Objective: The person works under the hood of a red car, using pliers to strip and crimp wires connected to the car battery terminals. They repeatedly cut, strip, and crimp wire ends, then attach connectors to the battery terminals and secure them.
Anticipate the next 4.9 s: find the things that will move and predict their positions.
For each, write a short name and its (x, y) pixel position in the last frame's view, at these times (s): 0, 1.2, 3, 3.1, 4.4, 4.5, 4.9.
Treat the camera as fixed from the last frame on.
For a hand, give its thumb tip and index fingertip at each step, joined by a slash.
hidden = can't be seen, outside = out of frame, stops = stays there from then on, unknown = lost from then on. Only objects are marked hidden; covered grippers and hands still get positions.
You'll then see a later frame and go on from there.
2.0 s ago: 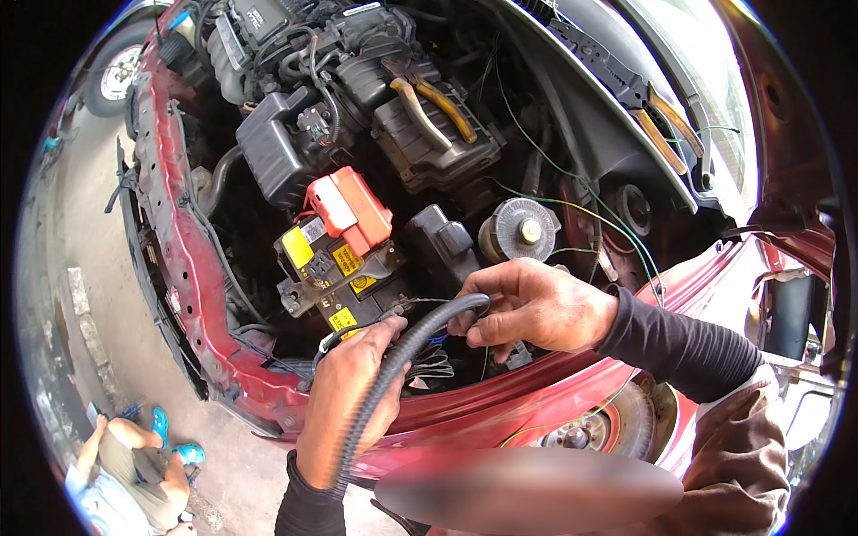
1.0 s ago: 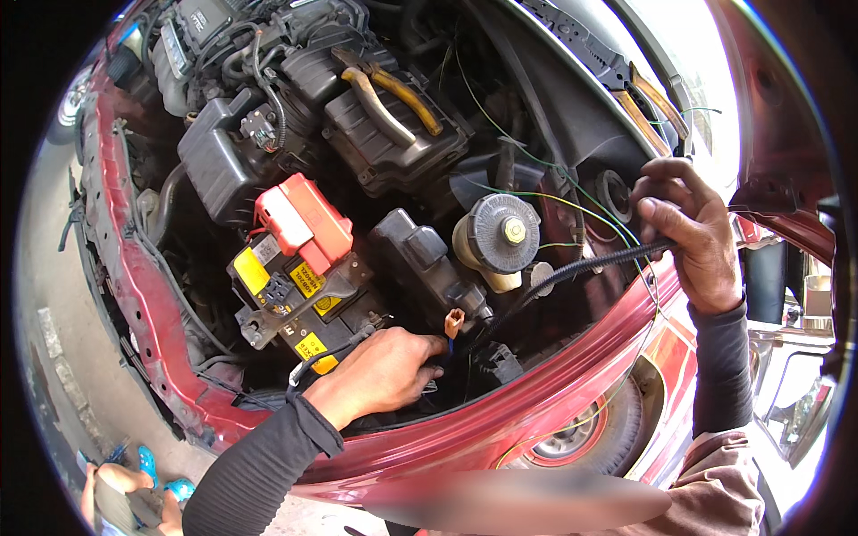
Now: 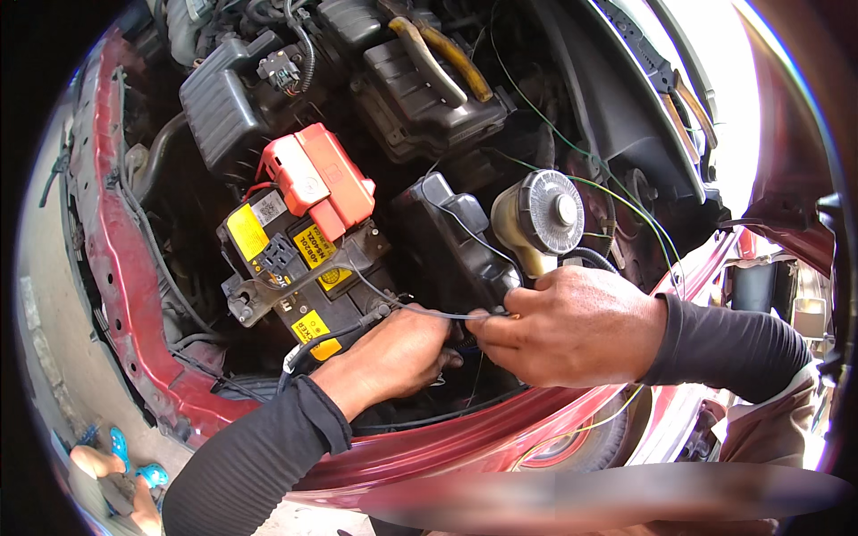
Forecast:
black corrugated wire harness: (590, 256) (602, 269) (582, 275) (583, 275) (590, 292) (590, 294) (558, 307)
left hand: (452, 365)/(438, 343) (457, 372)/(446, 353) (441, 361)/(436, 340) (442, 360)/(437, 339) (455, 366)/(461, 356) (453, 366)/(463, 357) (407, 374)/(424, 348)
right hand: (532, 360)/(496, 339) (517, 357)/(522, 354) (477, 360)/(478, 355) (477, 361)/(478, 355) (632, 344)/(604, 313) (636, 341)/(611, 313) (616, 339)/(607, 326)

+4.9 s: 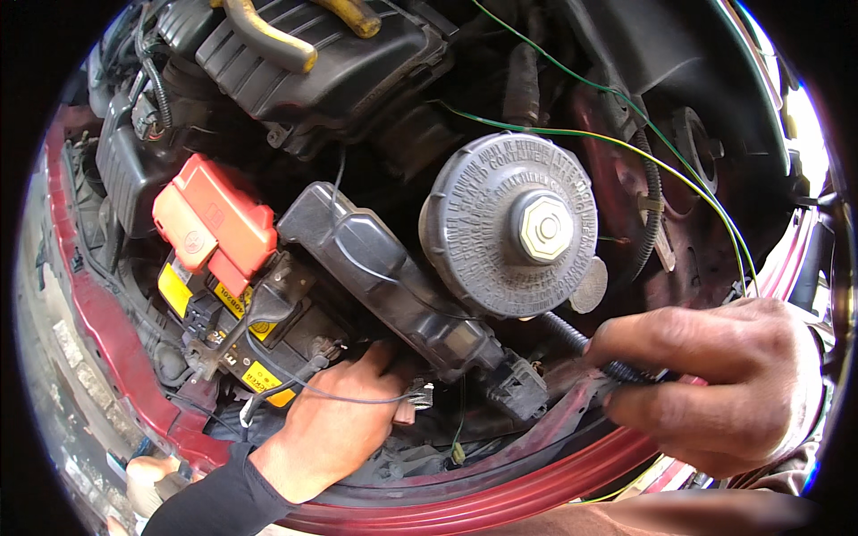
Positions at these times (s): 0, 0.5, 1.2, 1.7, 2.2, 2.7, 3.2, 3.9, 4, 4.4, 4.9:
black corrugated wire harness: (570, 334) (548, 338) (578, 350) (583, 358) (599, 353) (600, 362) (586, 324) (535, 338) (531, 340) (499, 367) (423, 364)
small orange wire connector: hidden hidden hidden (471, 393) (483, 379) (482, 376) (474, 377) (429, 416) (416, 424) (362, 373) (331, 353)
left hand: (388, 403)/(406, 371) (359, 391)/(360, 396) (444, 383)/(464, 358) (466, 363)/(490, 338) (477, 361)/(496, 343) (461, 364)/(494, 347) (450, 370)/(472, 350) (402, 414)/(428, 396) (403, 419)/(422, 407) (385, 407)/(389, 404) (343, 368)/(349, 369)
right hand: (641, 410)/(627, 400) (617, 381)/(629, 370) (637, 372)/(602, 355) (633, 378)/(604, 350) (633, 379)/(616, 338) (626, 385)/(611, 342) (624, 378)/(603, 344) (641, 368)/(596, 346) (641, 368)/(600, 344) (619, 373)/(584, 356) (472, 457)/(425, 422)

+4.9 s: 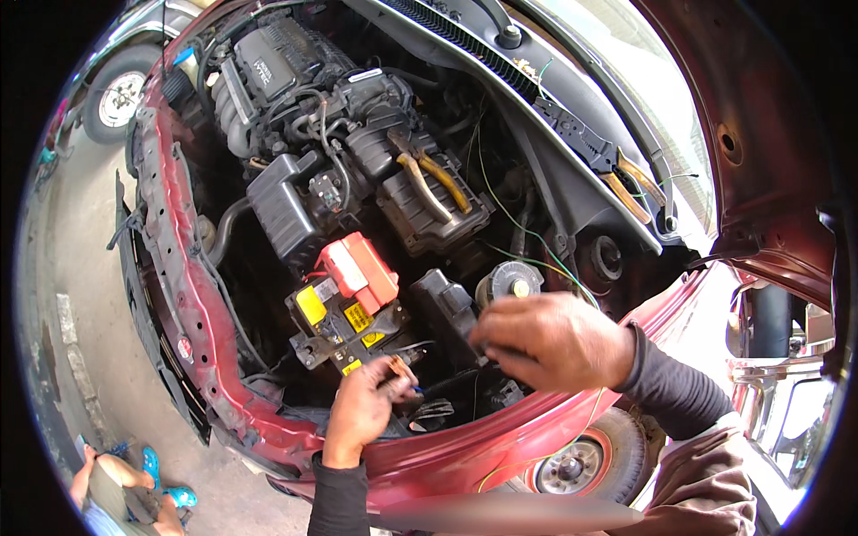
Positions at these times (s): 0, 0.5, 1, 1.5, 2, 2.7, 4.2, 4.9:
black corrugated wire harness: (456, 377) (513, 364) hidden hidden hidden (415, 391) (435, 378) (406, 390)
small orange wire connector: (399, 367) (406, 373) (408, 392) (414, 393) (417, 384) (384, 367) (346, 350) (337, 346)
yellow-handled cutting pliers: (429, 174) (429, 174) (429, 174) (429, 174) (429, 174) (429, 174) (443, 299) (387, 360)
left hand: (405, 378)/(410, 378) (404, 387)/(404, 377) (397, 409)/(395, 398) (410, 418)/(405, 397) (417, 417)/(407, 415) (399, 379)/(399, 367) (353, 356)/(363, 342) (340, 349)/(355, 344)
right hand: (500, 362)/(484, 346) (432, 398)/(438, 394) (431, 390)/(435, 386) (430, 390)/(437, 385) (433, 386)/(440, 384) (421, 400)/(435, 390) (463, 328)/(472, 301) (428, 377)/(433, 357)

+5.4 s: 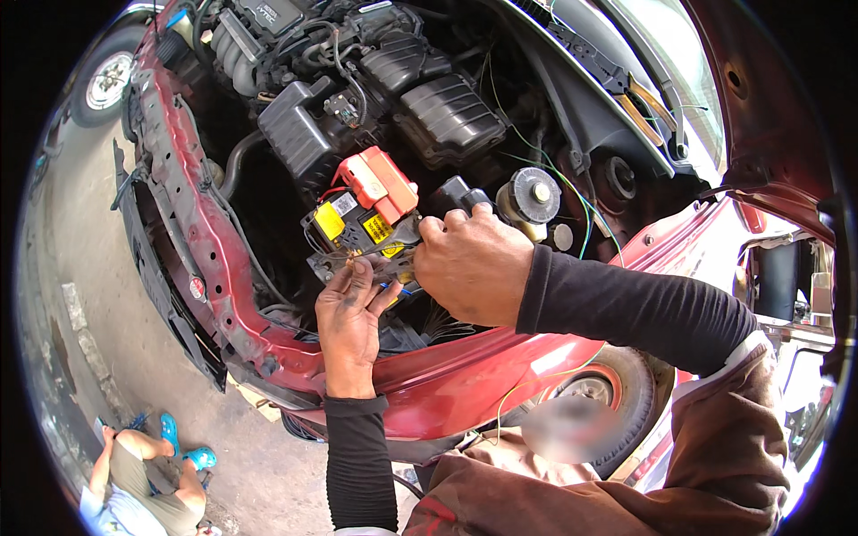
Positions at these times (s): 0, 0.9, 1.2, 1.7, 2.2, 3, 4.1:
black corrugated wire harness: (421, 303) (488, 290) (473, 284) (444, 295) (475, 281) stops
small orange wire connector: (355, 261) (367, 255) (383, 255) (411, 265) hidden hidden hidden
yellow-handled cutting pliers: (405, 269) (421, 263) (458, 83) (450, 95) stops
flat wire stripper and crimper with yellow handles: (619, 83) (619, 83) (619, 83) (619, 83) (619, 83) (619, 81) (582, 459)
left hand: (357, 261)/(372, 258) (366, 264)/(383, 260) (383, 264)/(397, 259) (408, 274)/(416, 272) (395, 269)/(410, 263) (406, 279)/(400, 266) (412, 277)/(407, 278)
right hand: (448, 280)/(453, 258) (454, 270)/(455, 238) (453, 114)/(474, 93) (423, 265)/(397, 238) (485, 221)/(478, 201) (634, 110)/(638, 90) (610, 484)/(606, 477)

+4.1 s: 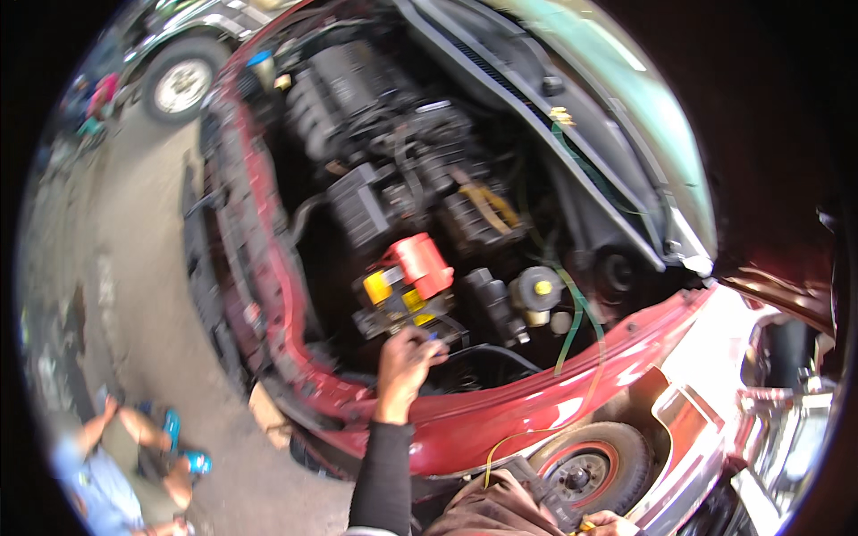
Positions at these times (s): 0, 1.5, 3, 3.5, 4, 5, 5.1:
black corrugated wire harness: (489, 350) (449, 349) (446, 357) (447, 346) (450, 347) (453, 357) (453, 357)
flat wire stripper and crimper with yellow handles: (560, 512) (436, 327) (438, 337) (424, 312) (435, 303) (446, 336) (446, 336)
right hand: outside/(582, 531) (462, 351)/(461, 334) (456, 360)/(466, 348) (449, 341)/(446, 324) (451, 336)/(448, 320) (484, 350)/(470, 328) (484, 350)/(470, 328)

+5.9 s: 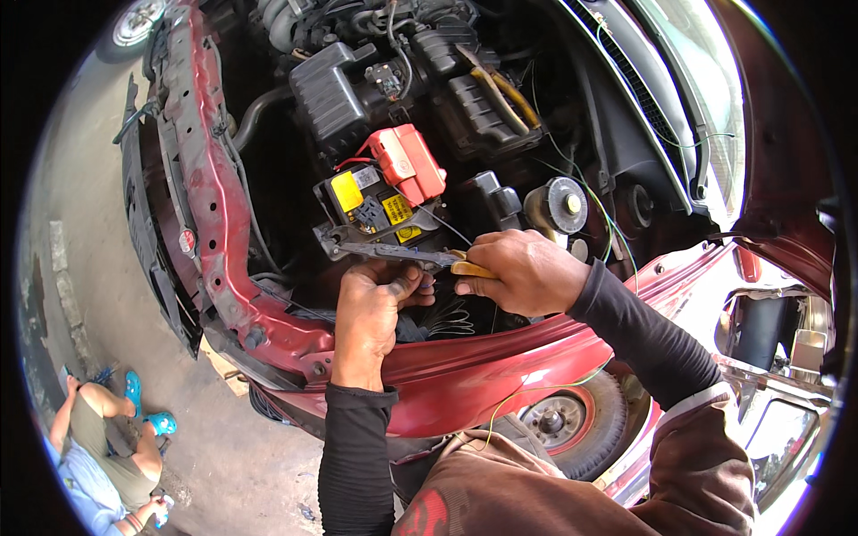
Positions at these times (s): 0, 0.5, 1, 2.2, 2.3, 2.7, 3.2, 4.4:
black corrugated wire harness: (446, 281) (496, 271) (496, 272) (445, 278) (446, 278) (526, 283) (448, 278) (446, 282)
flat wire stripper and crimper with yellow handles: (440, 260) (537, 126) (492, 78) stops
left hand: (416, 266)/(420, 264) (411, 258)/(413, 251) (414, 264)/(416, 252) (426, 262)/(429, 261) (430, 263)/(432, 261) (436, 264)/(438, 265) (432, 265)/(436, 268) (436, 272)/(430, 271)
right hand: (460, 292)/(476, 274) (523, 159)/(544, 162) (489, 110)/(515, 98) (450, 272)/(433, 257) (449, 273)/(434, 255) (453, 267)/(454, 248) (461, 276)/(440, 255) (445, 256)/(459, 244)

